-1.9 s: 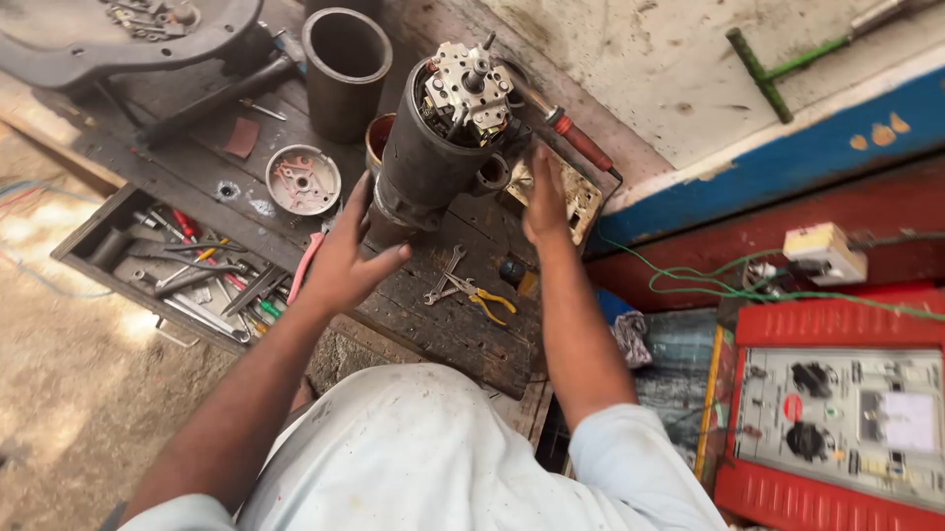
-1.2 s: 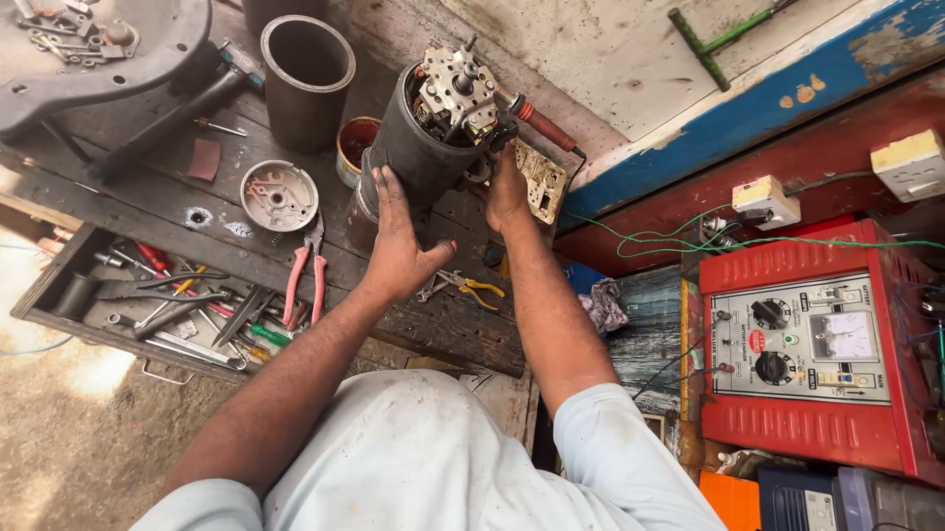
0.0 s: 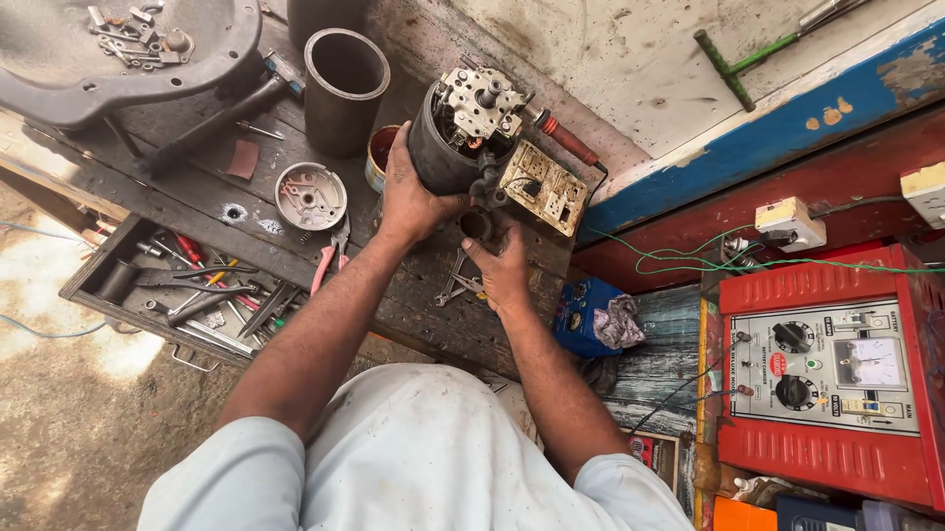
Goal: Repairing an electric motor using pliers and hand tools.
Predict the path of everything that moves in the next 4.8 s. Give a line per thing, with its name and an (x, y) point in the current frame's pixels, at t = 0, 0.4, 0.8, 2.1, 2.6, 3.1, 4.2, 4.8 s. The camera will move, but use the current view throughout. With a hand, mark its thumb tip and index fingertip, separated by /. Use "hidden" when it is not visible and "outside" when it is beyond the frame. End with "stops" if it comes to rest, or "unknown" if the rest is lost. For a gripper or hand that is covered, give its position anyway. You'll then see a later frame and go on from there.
dark cylindrical electric motor: (455, 148) (456, 148) (454, 145) (486, 118) (490, 134) (495, 131) (503, 140) (472, 132)
left hand: (474, 201)/(402, 120) (457, 198)/(421, 103) (453, 204)/(417, 111) (469, 201)/(428, 130) (490, 203)/(433, 129) (468, 203)/(433, 153) (485, 205)/(461, 176) (490, 191)/(454, 153)
right hand: (464, 241)/(486, 213) (451, 249)/(475, 225) (451, 251)/(474, 221) (537, 157)/(527, 101) (572, 111)/(556, 53) (558, 103)/(536, 26) (555, 143)/(522, 68) (485, 162)/(458, 166)

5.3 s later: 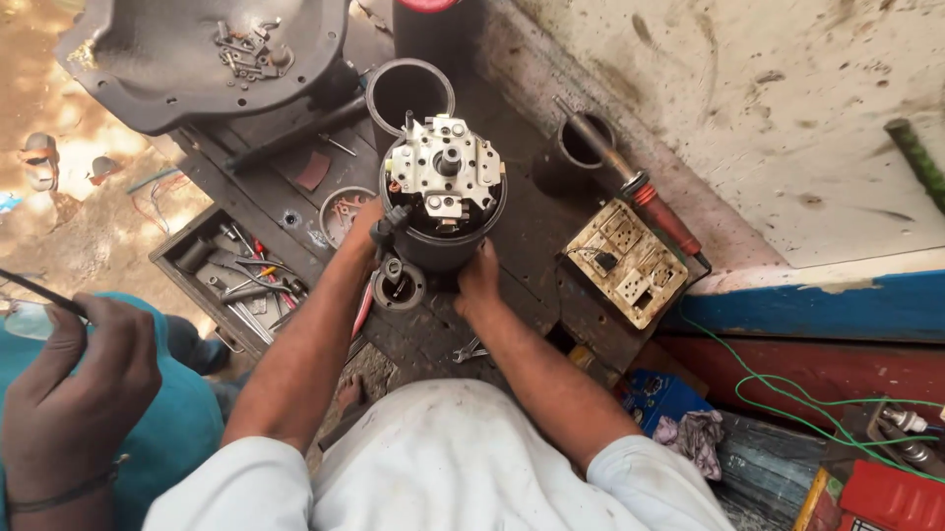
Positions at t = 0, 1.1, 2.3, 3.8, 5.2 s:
dark cylindrical electric motor: (439, 211) (460, 198) (437, 200) stops
dark-framed eyeglasses: hidden hidden (73, 346) (587, 476) hidden
left hand: (397, 190)/(413, 202) (380, 187)/(392, 191) (119, 342)/(100, 328) (520, 473)/(491, 399) (228, 521)/outside
right hand: (468, 231)/(454, 223) (477, 218)/(460, 218) (507, 382)/(500, 367) (688, 502)/(685, 478) (576, 427)/(577, 405)

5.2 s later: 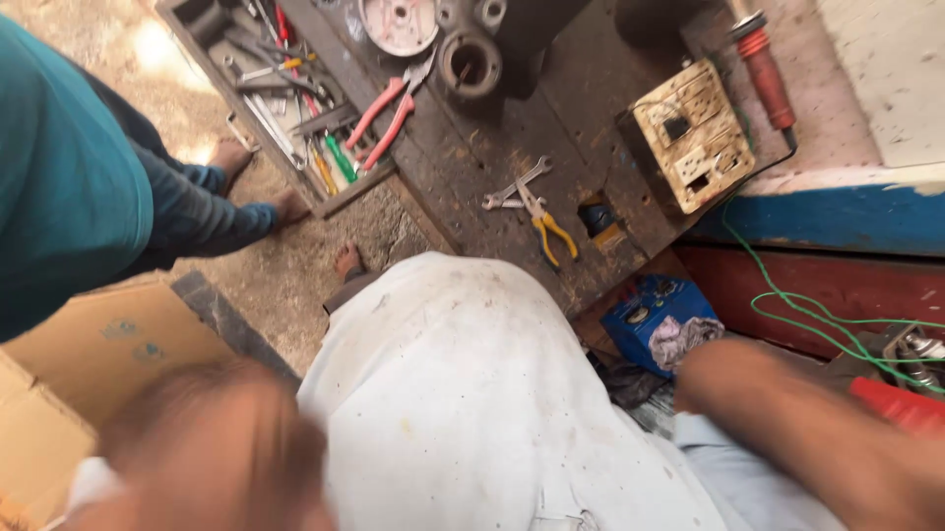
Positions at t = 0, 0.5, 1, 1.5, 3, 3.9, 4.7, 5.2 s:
dark cylindrical electric motor: (495, 32) (495, 32) (495, 32) (495, 32) (495, 32) outside outside outside
yellow-handled needle-nose pliers: (542, 221) (542, 221) (537, 227) (587, 228) (467, 181) (432, 43) (436, 49) (459, 67)
left hand: (231, 279)/(256, 325) (374, 80)/(348, 54) (373, 81)/(360, 76) (396, 180)/(383, 175) (387, 181)/(403, 170) outside outside outside
right hand: (620, 282)/(628, 259) (536, 265)/(561, 236) (521, 261)/(552, 228) (564, 251)/(558, 245) (455, 236)/(468, 218) (494, 163)/(502, 160) (505, 160)/(504, 168) (534, 166)/(527, 183)

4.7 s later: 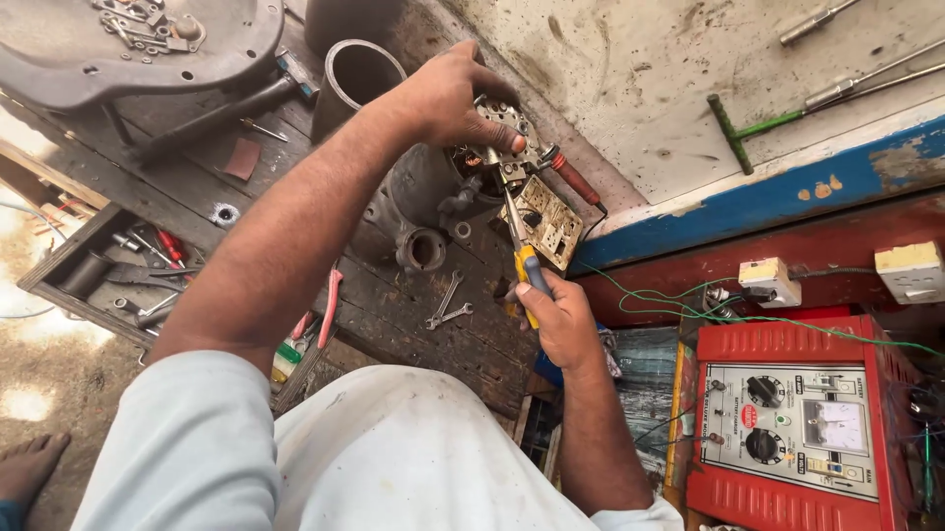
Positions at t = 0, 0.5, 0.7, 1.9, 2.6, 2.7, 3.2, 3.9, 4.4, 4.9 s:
dark cylindrical electric motor: (439, 177) (444, 189) (454, 195) (464, 197) (481, 218) (482, 226) (480, 227) (480, 213) (484, 214) (466, 214)
yellow-handled needle-nose pliers: (526, 258) (537, 259) (548, 256) (567, 261) (570, 255) (573, 249) (578, 235) (573, 243) stops
left hand: (517, 155)/(512, 100) (517, 162)/(496, 116) (520, 162)/(490, 116) (513, 152)/(511, 110) (510, 159)/(503, 131) (507, 164)/(494, 137) (490, 204)/(470, 133) (480, 191)/(483, 134) (516, 182)/(488, 114) (526, 165)/(492, 151)
right hand: (525, 289)/(513, 291) (539, 285)/(529, 295) (552, 278)/(544, 289) (570, 287)/(560, 295) (573, 281)/(563, 284) (578, 273)/(569, 275) (587, 264)/(577, 263) (581, 273)/(568, 266) (575, 263)/(567, 260) (574, 268)/(573, 268)

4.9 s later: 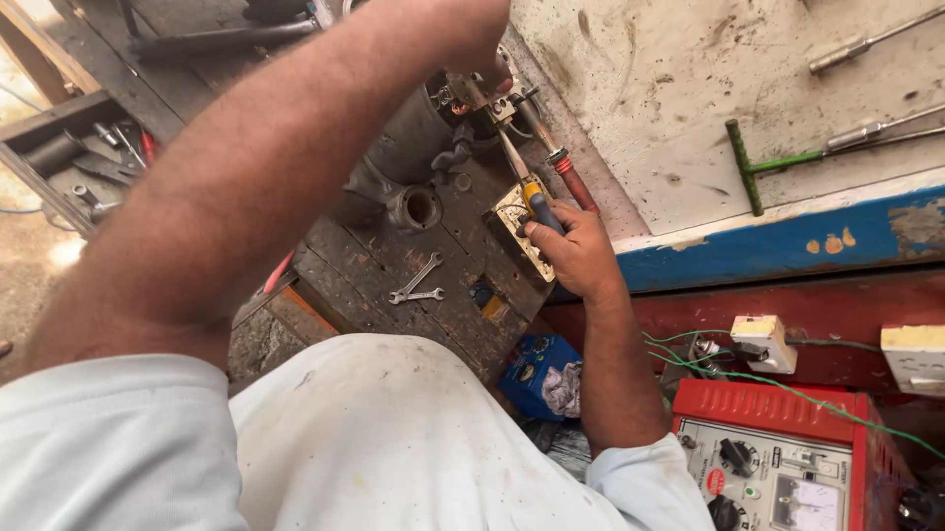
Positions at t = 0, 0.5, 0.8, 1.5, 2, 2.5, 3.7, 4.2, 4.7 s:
dark cylindrical electric motor: (418, 133) (411, 131) (420, 144) (418, 142) (432, 142) (468, 121) (469, 128) (453, 123) (455, 124)
yellow-handled needle-nose pliers: (532, 192) (531, 187) (530, 188) (534, 191) (544, 186) (544, 187) (533, 180) (528, 211) (532, 203)
left hand: (496, 89)/(462, 64) (478, 93)/(459, 56) (467, 103)/(464, 66) (466, 114)/(450, 67) (479, 111)/(468, 54) (477, 102)/(491, 33) (463, 123)/(471, 46) (437, 120)/(457, 43) (442, 132)/(455, 50)
right hand: (529, 226)/(529, 231) (529, 222)/(531, 227) (530, 224)/(533, 229) (534, 222)/(539, 230) (542, 218)/(547, 225) (548, 216)/(542, 208) (550, 207)/(540, 200) (559, 257)/(525, 250) (562, 245)/(527, 244)

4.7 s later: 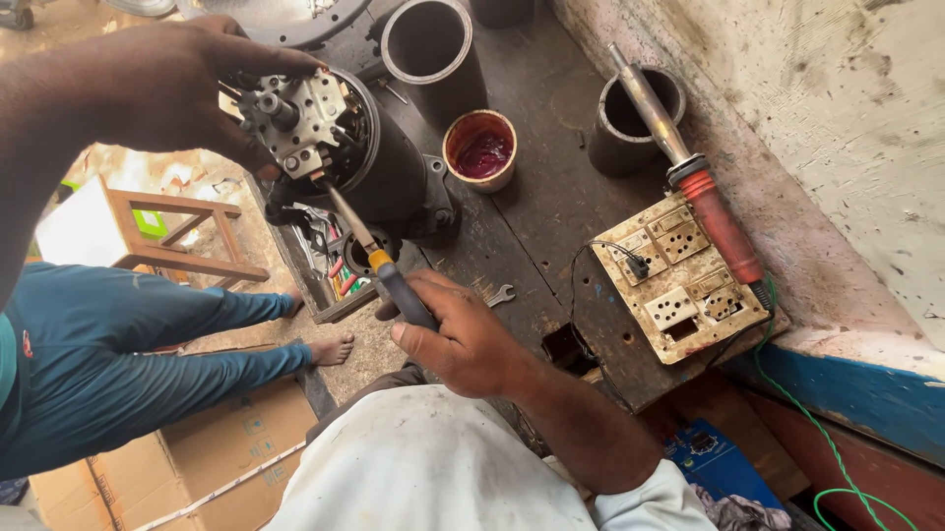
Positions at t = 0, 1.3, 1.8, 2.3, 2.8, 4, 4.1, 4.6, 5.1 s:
dark cylindrical electric motor: (347, 152) (378, 153) (383, 154) (382, 157) (381, 163) (378, 159) stops
yellow-handled needle-nose pliers: (380, 261) (417, 214) (412, 236) (511, 207) (492, 314) (477, 325) stops
left hand: (263, 178)/(312, 66) (360, 185)/(304, 68) (372, 187)/(302, 70) (359, 193)/(310, 61) (362, 196)/(318, 76) (371, 200)/(322, 91) (373, 197)/(320, 87) stops
right hand: (399, 331)/(389, 314) (439, 271)/(450, 281) (425, 309)/(447, 288) (530, 264)/(534, 243) (491, 339)/(506, 322) (401, 188)/(395, 168) (403, 188)/(395, 168) (406, 195)/(388, 164) (400, 183)/(392, 165)

